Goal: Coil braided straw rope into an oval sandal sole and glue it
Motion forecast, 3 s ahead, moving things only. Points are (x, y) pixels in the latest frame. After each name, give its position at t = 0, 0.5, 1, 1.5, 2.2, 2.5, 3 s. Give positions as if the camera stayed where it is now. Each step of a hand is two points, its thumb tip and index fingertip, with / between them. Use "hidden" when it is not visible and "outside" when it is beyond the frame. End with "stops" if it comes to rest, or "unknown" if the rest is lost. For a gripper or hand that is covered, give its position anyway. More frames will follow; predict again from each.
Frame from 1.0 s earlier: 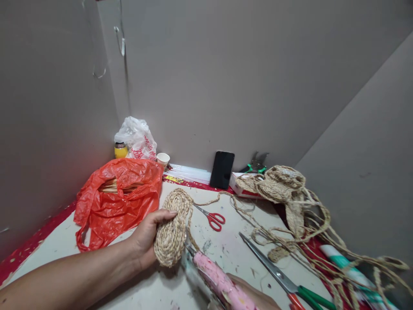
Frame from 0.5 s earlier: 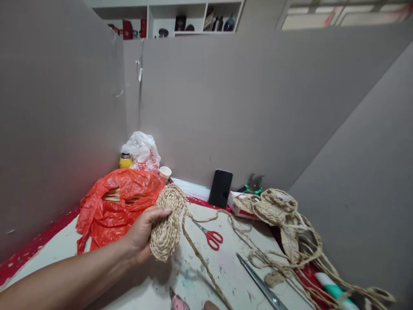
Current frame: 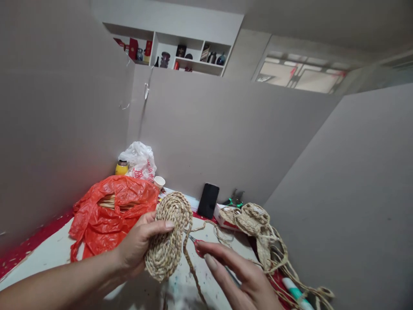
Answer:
oval coiled straw sole: (169, 236) (172, 243) (174, 246) stops
braided straw rope: (192, 270) (192, 280) (199, 286) (200, 287) (195, 291) (196, 291) (203, 300)
left hand: (175, 224)/(179, 224) (178, 231)/(182, 237) (181, 236)/(184, 237) (186, 241)/(184, 243) (187, 247)/(186, 247) (184, 248)/(181, 241) (183, 247)/(182, 237)

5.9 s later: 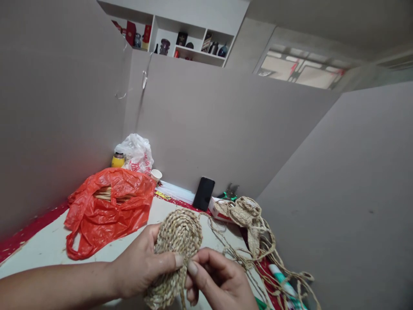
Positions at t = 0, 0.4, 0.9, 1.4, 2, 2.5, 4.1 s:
oval coiled straw sole: (174, 257) (169, 252) (172, 256) (175, 258) (176, 256) (166, 239) (162, 235)
braided straw rope: hidden (182, 293) (184, 299) (187, 304) (190, 307) (180, 284) hidden
left hand: (192, 260)/(190, 259) (182, 253)/(187, 258) (184, 258)/(189, 263) (192, 262)/(190, 264) (189, 259)/(188, 259) (178, 237)/(177, 237) (172, 227)/(175, 232)

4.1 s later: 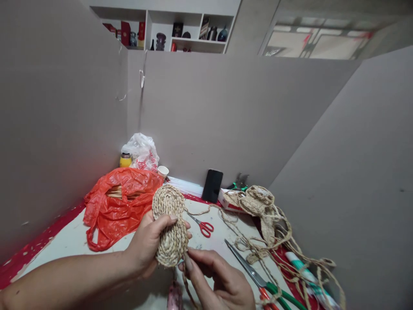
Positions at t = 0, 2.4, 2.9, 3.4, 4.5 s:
oval coiled straw sole: (170, 226) (226, 291) (223, 267) (229, 278) (206, 226)
left hand: (179, 217)/(183, 222) (229, 304)/(231, 266) (226, 268)/(238, 268) (232, 294)/(242, 272) (201, 223)/(187, 247)

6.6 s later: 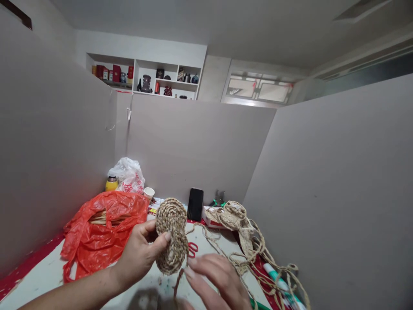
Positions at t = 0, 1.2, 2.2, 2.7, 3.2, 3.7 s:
oval coiled straw sole: (172, 236) (181, 258) (179, 251) (179, 251) (179, 253) (181, 245)
braided straw rope: (177, 286) (194, 295) (185, 295) (179, 297) (174, 299) (172, 300)
left hand: (172, 235)/(177, 232) (182, 258)/(188, 250) (179, 250)/(188, 239) (181, 250)/(188, 243) (177, 254)/(183, 251) (174, 247)/(169, 247)
right hand: (194, 278)/(189, 265) (183, 255)/(178, 248) (180, 247)/(177, 244) (179, 251)/(177, 246) (176, 254)/(176, 244) (179, 250)/(180, 245)

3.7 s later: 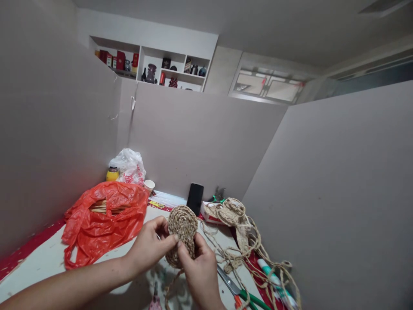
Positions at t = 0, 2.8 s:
oval coiled straw sole: (181, 237) (170, 194)
braided straw rope: (170, 287) (166, 238)
left hand: (174, 238)/(169, 238) (159, 187)/(185, 199)

